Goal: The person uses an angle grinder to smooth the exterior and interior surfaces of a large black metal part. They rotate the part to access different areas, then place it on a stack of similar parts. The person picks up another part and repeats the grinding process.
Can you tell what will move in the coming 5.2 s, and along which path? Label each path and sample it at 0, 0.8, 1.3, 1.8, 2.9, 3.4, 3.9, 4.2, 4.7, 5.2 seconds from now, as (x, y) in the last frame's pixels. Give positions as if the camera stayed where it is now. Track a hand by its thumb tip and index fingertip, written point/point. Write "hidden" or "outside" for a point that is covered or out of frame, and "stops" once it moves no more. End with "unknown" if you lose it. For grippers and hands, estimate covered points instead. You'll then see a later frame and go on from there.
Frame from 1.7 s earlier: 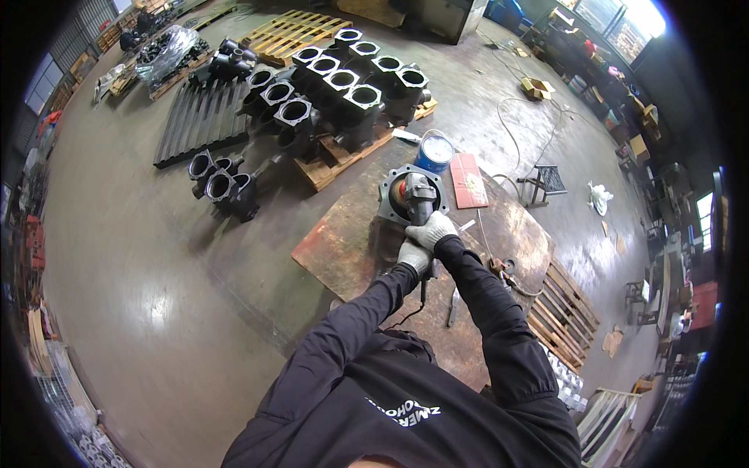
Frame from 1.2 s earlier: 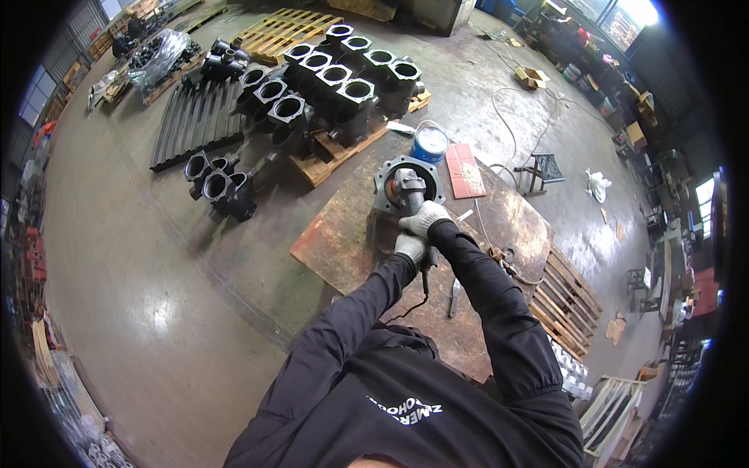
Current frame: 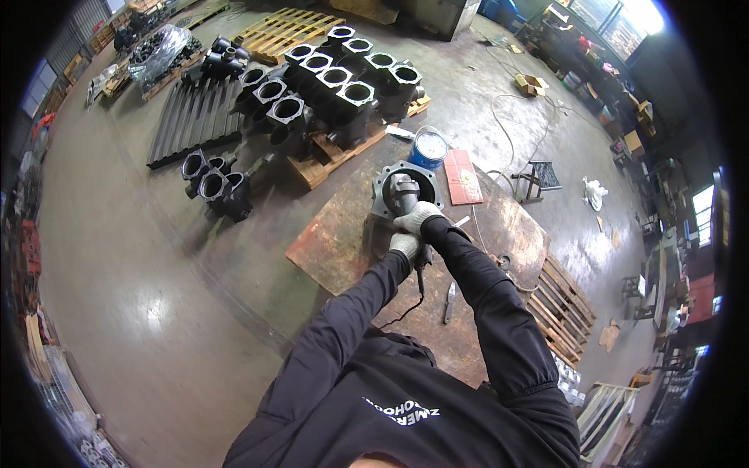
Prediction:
angle grinder with red wheel: (406, 201) (413, 201) (419, 219) (421, 227) (403, 221) (399, 230) (382, 249) (379, 235) (394, 220) (398, 199)
left hand: (421, 229)/(422, 231) (431, 236)/(429, 231) (433, 262)/(427, 252) (418, 273)/(423, 263) (365, 240)/(374, 243) (348, 238)/(358, 241) (327, 219)/(349, 224) (310, 211)/(335, 218) (335, 216)/(351, 223) (352, 177)/(360, 181)
right hand: (395, 224)/(413, 221) (403, 226)/(423, 223) (406, 247)/(431, 238) (395, 243)/(424, 250) (378, 207)/(401, 248) (388, 206)/(389, 248) (379, 240)/(381, 275) (370, 215)/(384, 262) (394, 199)/(392, 246) (383, 179)/(372, 198)

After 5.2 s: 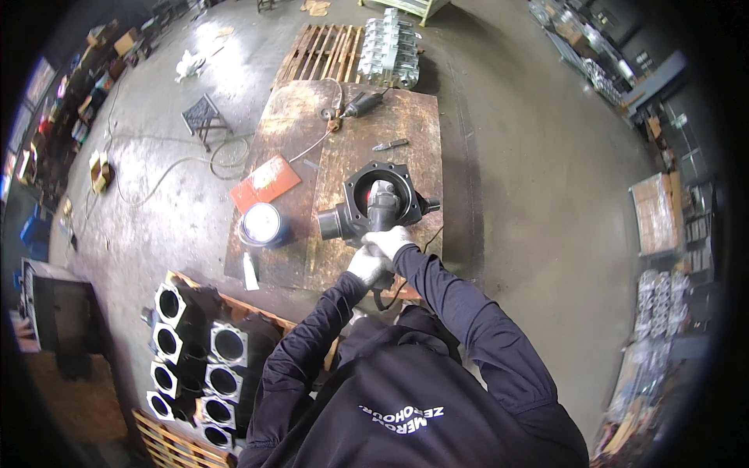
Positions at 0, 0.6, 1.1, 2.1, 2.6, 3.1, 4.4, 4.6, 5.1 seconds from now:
angle grinder with red wheel: (382, 211) (386, 199) (387, 203) (389, 209) (389, 211) (389, 208) (391, 205) (396, 205) (393, 198)
left hand: (395, 261)/(391, 254) (381, 228)/(385, 250) (385, 254)/(380, 249) (396, 260)/(389, 251) (398, 265)/(388, 249) (392, 262)/(385, 258) (400, 259)/(392, 253) (406, 258)/(396, 251) (409, 245)/(406, 246)
right hand: (363, 239)/(377, 243) (361, 215)/(375, 223) (361, 219)/(375, 230) (365, 224)/(381, 233) (366, 232)/(382, 237) (366, 226)/(374, 232) (370, 226)/(387, 229) (377, 228)/(394, 231) (380, 221)/(392, 224)

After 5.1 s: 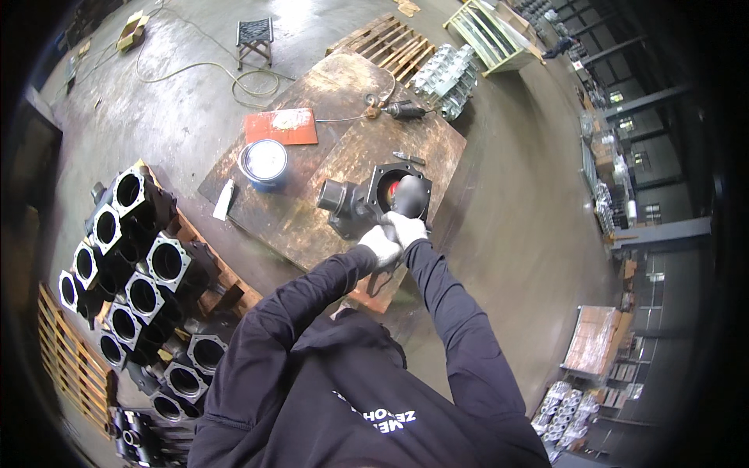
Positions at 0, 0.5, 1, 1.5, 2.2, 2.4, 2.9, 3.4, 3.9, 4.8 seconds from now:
angle grinder with red wheel: (407, 204) (408, 202) (403, 213) (414, 220) (479, 270) (486, 267) (473, 291) (477, 295) (478, 277) (481, 246)
large black flanged metal housing: (372, 202) (372, 202) (372, 202) (372, 202) (372, 202) (372, 202) (372, 202) (372, 202) (379, 203) (390, 205)
left hand: (400, 251)/(396, 250) (411, 251)/(406, 245) (408, 268)/(392, 255) (418, 277)/(395, 262) (459, 309)/(453, 289) (476, 297)/(457, 281) (417, 276)/(409, 266) (391, 273)/(386, 262) (425, 241)/(416, 216) (410, 220)/(401, 214)
right hand: (385, 217)/(390, 225) (391, 221)/(399, 225) (386, 239)/(392, 242) (399, 245)/(403, 246) (471, 266)/(475, 265) (483, 262)/(483, 263) (477, 278)/(475, 280) (483, 280)/(482, 284) (481, 264)/(480, 266) (480, 235)/(478, 237)

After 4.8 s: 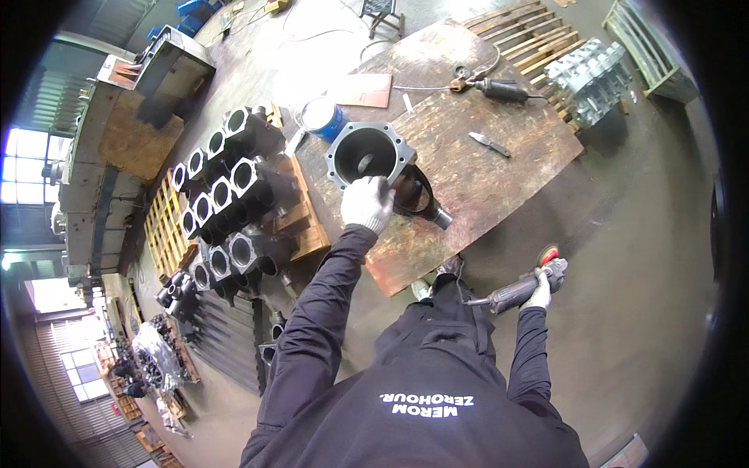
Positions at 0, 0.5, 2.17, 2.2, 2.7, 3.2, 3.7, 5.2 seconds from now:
angle grinder with red wheel: (528, 284) (646, 249) (523, 130) stops
orange air blow gun with long nozzle: (459, 85) (459, 85) (459, 85) (459, 85) (459, 85) (459, 88) (460, 91) (523, 98)
left hand: (392, 194)/(383, 183) (364, 232)/(346, 213) (395, 197)/(372, 195) (396, 196)/(373, 194) (395, 202)/(382, 195) (395, 215)/(380, 201) (395, 214)/(379, 199) (396, 197)/(360, 183)
right hand: (535, 269)/(535, 272) (632, 240)/(643, 244) (522, 150)/(528, 133) (521, 151)/(527, 134) (505, 174)/(508, 154) (473, 86)/(471, 76) (476, 86)/(466, 79) (522, 109)/(522, 102)

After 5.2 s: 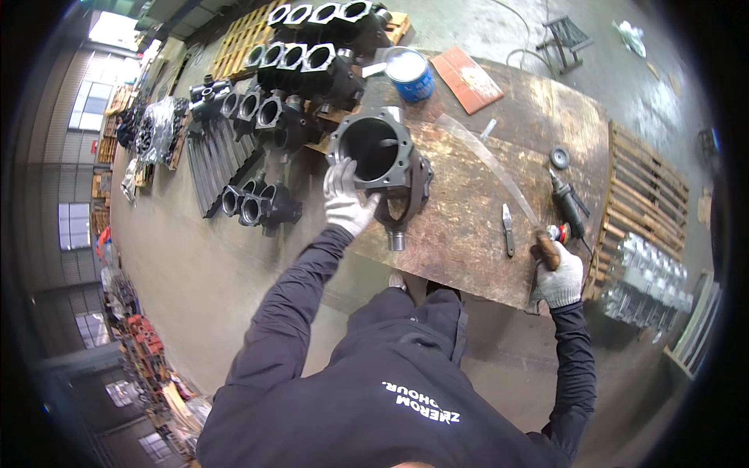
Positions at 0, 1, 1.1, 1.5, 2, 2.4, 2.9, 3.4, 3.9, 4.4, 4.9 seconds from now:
large black flanged metal housing: (384, 167) (384, 169) (384, 169) (384, 169) (384, 169) (384, 169) (385, 164) (416, 166) (395, 204) (391, 213) (370, 225)
orange air blow gun with long nozzle: (547, 249) (497, 247) (499, 299) (505, 317) (573, 194) (521, 140) hidden hidden hidden (497, 149) (497, 149)
left hand: (374, 195)/(352, 163) (342, 350)/(336, 351) (343, 349)/(337, 351) (325, 317)/(318, 316) (350, 293)/(343, 289) (354, 301)/(345, 295) (386, 253)/(398, 259) (418, 225)/(426, 229) (351, 226)/(358, 235) (335, 241)/(340, 237) (321, 240)/(324, 240)
right hand: (536, 254)/(544, 249) (487, 273)/(497, 264) (499, 319)/(508, 301) (504, 331)/(515, 321) (576, 207)/(582, 189) (520, 158)/(530, 133) (399, 100)/(394, 99) (418, 121)/(427, 106) (424, 183)/(434, 162) (425, 164)/(434, 168) (383, 177)/(395, 182)

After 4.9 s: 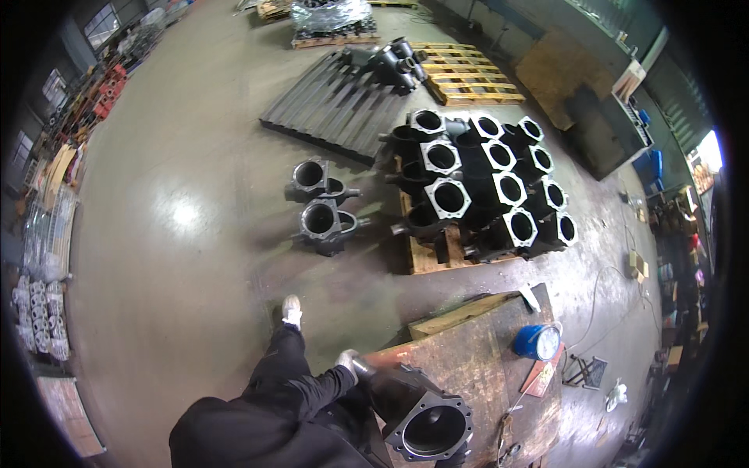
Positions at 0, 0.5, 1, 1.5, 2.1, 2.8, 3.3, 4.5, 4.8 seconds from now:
large black flanged metal housing: (418, 412) (326, 336) (301, 240) (297, 186) (300, 161) (302, 163) (298, 133) stops
left hand: (356, 352)/(358, 355) (258, 279)/(264, 282) (232, 207)/(235, 209) (255, 167)/(256, 170) (258, 164)/(261, 166) (262, 176)/(262, 187) (228, 174)/(229, 177) outside outside
right hand: (465, 400)/(460, 400) (405, 344)/(402, 350) (373, 240)/(370, 250) (361, 198)/(357, 210) (355, 169)/(356, 181) (359, 164)/(368, 176) (307, 156)/(325, 161) (286, 125)/(296, 135) (298, 77)/(311, 80)

